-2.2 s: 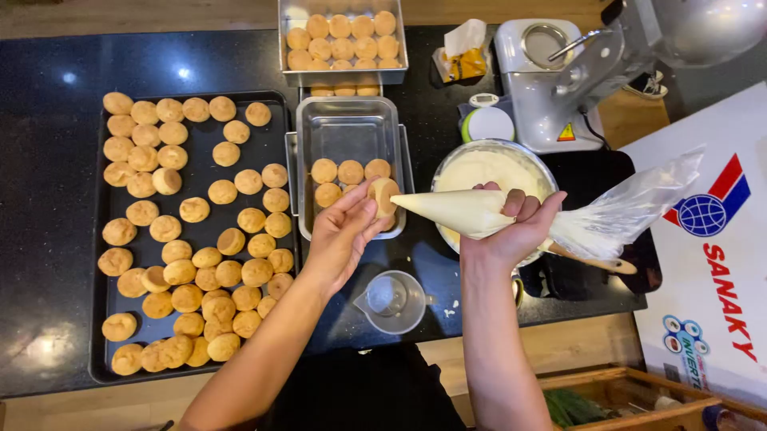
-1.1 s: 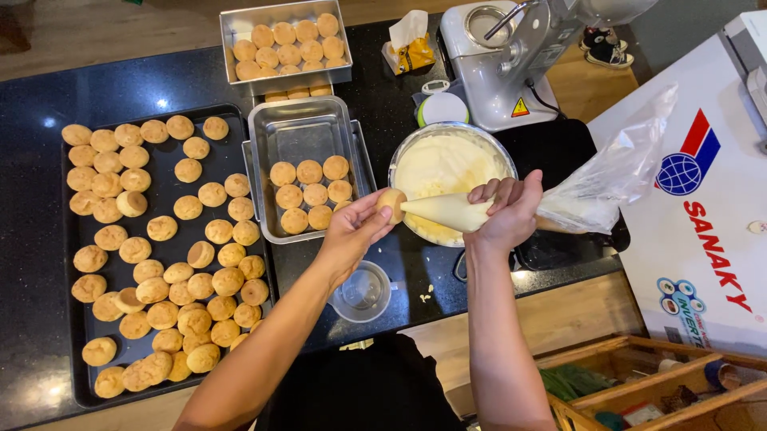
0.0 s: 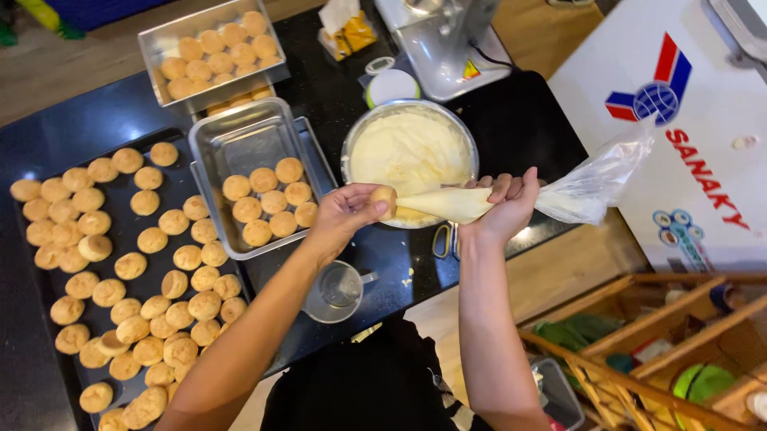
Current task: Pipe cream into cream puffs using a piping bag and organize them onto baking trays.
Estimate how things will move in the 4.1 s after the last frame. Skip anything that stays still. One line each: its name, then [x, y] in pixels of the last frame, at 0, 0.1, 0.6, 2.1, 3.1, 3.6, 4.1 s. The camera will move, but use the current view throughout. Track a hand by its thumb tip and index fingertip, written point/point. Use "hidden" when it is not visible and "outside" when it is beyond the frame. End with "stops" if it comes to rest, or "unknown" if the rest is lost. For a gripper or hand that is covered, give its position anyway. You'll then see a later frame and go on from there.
cream-filled plastic piping bag: [521, 200] [545, 217] [574, 236] [504, 175] [367, 157] [422, 176] [471, 187]
golden cream puff: [382, 201] [391, 200] [430, 221] [264, 149] stops
golden cream puff: [149, 178] [149, 178] [149, 178] [133, 187] [217, 184] [275, 202] [331, 199]
left hand: [382, 204]/[383, 190] [392, 202]/[392, 191] [427, 236]/[433, 208] [160, 185]/[144, 179] [212, 189]/[222, 173] [275, 212]/[283, 185] [330, 207]/[337, 183]
right hand: [540, 172]/[511, 203] [563, 191]/[533, 217] [595, 217]/[567, 236] [537, 162]/[525, 185] [385, 125]/[362, 160] [440, 137]/[415, 184] [477, 144]/[455, 195]

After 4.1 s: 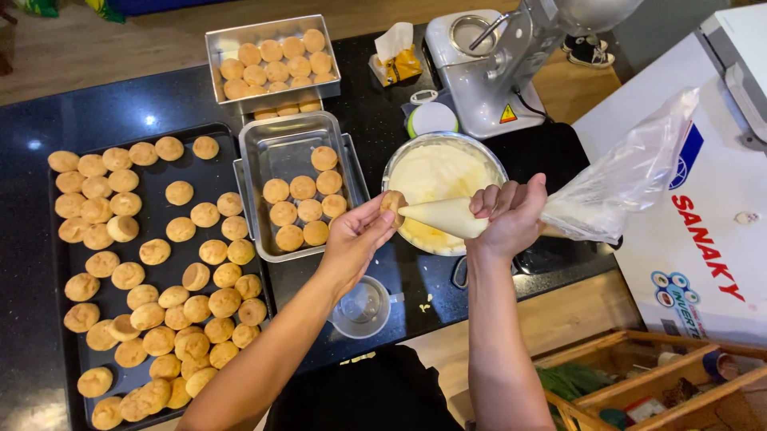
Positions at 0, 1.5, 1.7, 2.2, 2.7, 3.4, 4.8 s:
cream-filled plastic piping bag: [533, 213] [549, 220] [551, 220] [549, 224] [571, 238] [543, 237] hidden
golden cream puff: [393, 207] [426, 207] [425, 207] [425, 211] [415, 214] hidden [278, 159]
left hand: [388, 215]/[394, 194] [422, 220]/[417, 192] [422, 221]/[417, 193] [424, 232]/[418, 197] [410, 231]/[407, 202] [324, 167]/[312, 156] [423, 160]/[403, 123]
right hand: [546, 175]/[516, 219] [560, 186]/[538, 221] [560, 185]/[540, 220] [563, 195]/[539, 224] [594, 216]/[563, 238] [602, 216]/[577, 239] unknown

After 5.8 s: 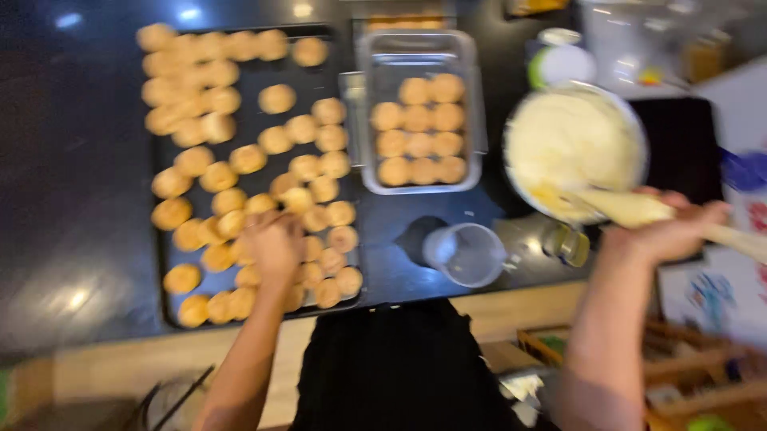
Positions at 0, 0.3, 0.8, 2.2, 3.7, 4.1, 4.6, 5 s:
cream-filled plastic piping bag: [671, 218] [688, 272] [732, 281] [753, 226] outside outside [741, 268] [679, 278]
golden cream puff: hidden [265, 208] [524, 191] [555, 198] [568, 207] [574, 231] [568, 203] [524, 172]
left hand: [296, 223]/[293, 223] [282, 209]/[277, 212] [511, 194]/[514, 189] [562, 212]/[554, 184] [578, 224]/[576, 192] [569, 249]/[587, 224] [573, 205]/[573, 193] [521, 169]/[522, 164]
right hand: [729, 213]/[694, 205] [709, 257]/[674, 242] [762, 267]/[706, 260] [738, 183]/[695, 219] outside/[746, 242] outside/[757, 261] [744, 232]/[704, 253] [688, 248]/[643, 255]

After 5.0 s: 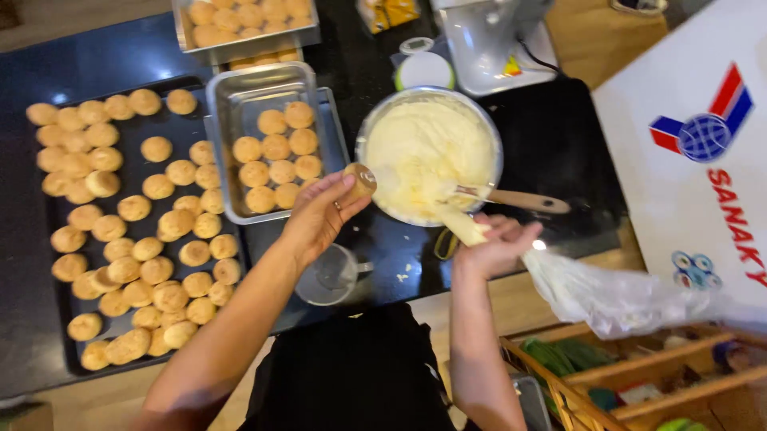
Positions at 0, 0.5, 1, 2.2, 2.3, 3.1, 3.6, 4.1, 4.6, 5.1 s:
cream-filled plastic piping bag: [539, 263] [525, 244] [410, 174] [312, 178] [320, 177] [435, 169] [505, 188] [530, 198] [565, 234] [594, 269]
golden cream puff: [360, 181] [244, 122] [226, 123] stops
golden cream puff: hidden hidden hidden [182, 233] [187, 230] [296, 199] [351, 194] [369, 191] [379, 195] [332, 123]
left hand: [344, 178]/[351, 173] [249, 127]/[243, 117] [178, 268]/[173, 259] [172, 241]/[181, 216] [170, 239]/[186, 212] [292, 209]/[296, 179] [347, 202]/[351, 176] [368, 206]/[369, 173] [383, 207]/[383, 183] [339, 136]/[325, 112]
right hand: [543, 231]/[504, 244] [552, 221]/[510, 235] [413, 141]/[393, 173] [290, 141]/[277, 192] [298, 140]/[285, 191] [398, 128]/[389, 184] [464, 142]/[451, 190] [496, 152]/[474, 196] [546, 181]/[511, 216] [592, 224]/[548, 251]

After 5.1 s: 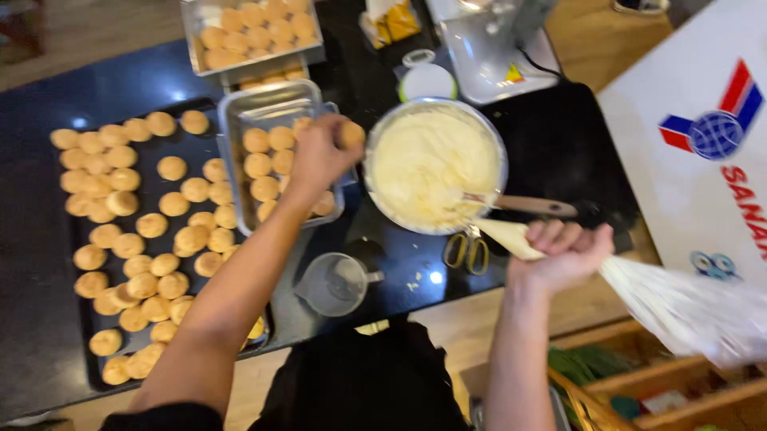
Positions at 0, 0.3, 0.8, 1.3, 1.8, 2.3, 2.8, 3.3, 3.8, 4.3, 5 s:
cream-filled plastic piping bag: [617, 273] [583, 250] [506, 196] [355, 178] [345, 181] [344, 174] [337, 171] [336, 167] [330, 162] [338, 162] [377, 178]
golden cream puff: [350, 135] [292, 103] stops
golden cream puff: [164, 265] [164, 265] [164, 265] [164, 265] [164, 265] [164, 265] [164, 265] [164, 265] [161, 233] [161, 231] [257, 220]
left hand: [357, 148]/[343, 125] [295, 106]/[279, 98] [217, 222]/[211, 221] [209, 327]/[183, 317] [218, 310]/[189, 305] [226, 285]/[222, 280] [237, 290]/[218, 279] [164, 264]/[143, 258] [162, 235]/[142, 227] [160, 232]/[148, 227] [230, 235]/[239, 205]
right hand: [614, 229]/[570, 256] [589, 213]/[551, 245] [509, 162]/[490, 195] [330, 151]/[333, 193] [317, 160]/[324, 200] [314, 158]/[319, 199] [307, 155]/[312, 193] [309, 152]/[312, 189] [305, 148]/[310, 184] [323, 140]/[311, 181] [346, 141]/[328, 190]

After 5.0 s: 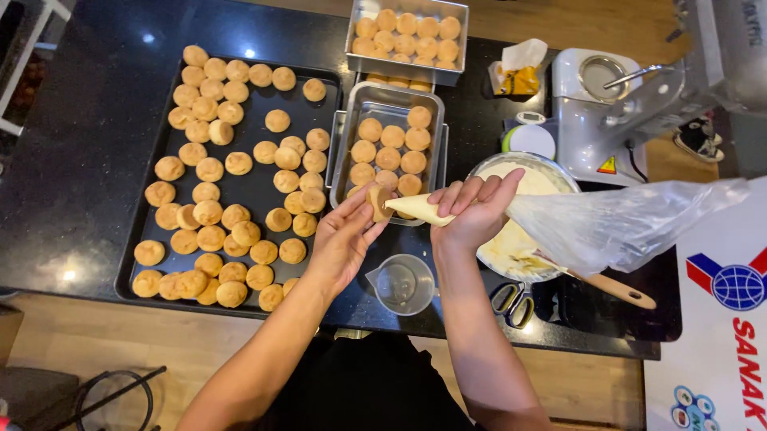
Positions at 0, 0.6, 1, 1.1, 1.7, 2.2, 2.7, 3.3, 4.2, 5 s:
cream-filled plastic piping bag: [539, 213] [601, 244] [630, 272] [639, 276] [665, 302] [675, 315] [711, 381] [693, 363] [395, 295] [402, 305]
golden cream puff: [379, 204] [427, 220] [457, 225] [465, 228] [493, 242] [499, 247] [519, 266] [465, 177] [383, 122] [383, 122]
left hand: [367, 208]/[375, 186] [423, 229]/[425, 202] [453, 232]/[457, 209] [461, 236]/[465, 213] [492, 253]/[491, 227] [499, 260]/[499, 237] [514, 283]/[524, 253] [463, 191]/[465, 166] [373, 310]/[372, 267] [380, 299]/[385, 283]
right hand: [525, 174]/[485, 206] [559, 187]/[522, 223] [610, 215]/[557, 238] [616, 219]/[564, 243] [643, 244]/[591, 266] [667, 266]/[610, 281] [718, 330]/[657, 332] [707, 328]/[650, 335] [375, 298]/[391, 271] [451, 314]/[465, 301]

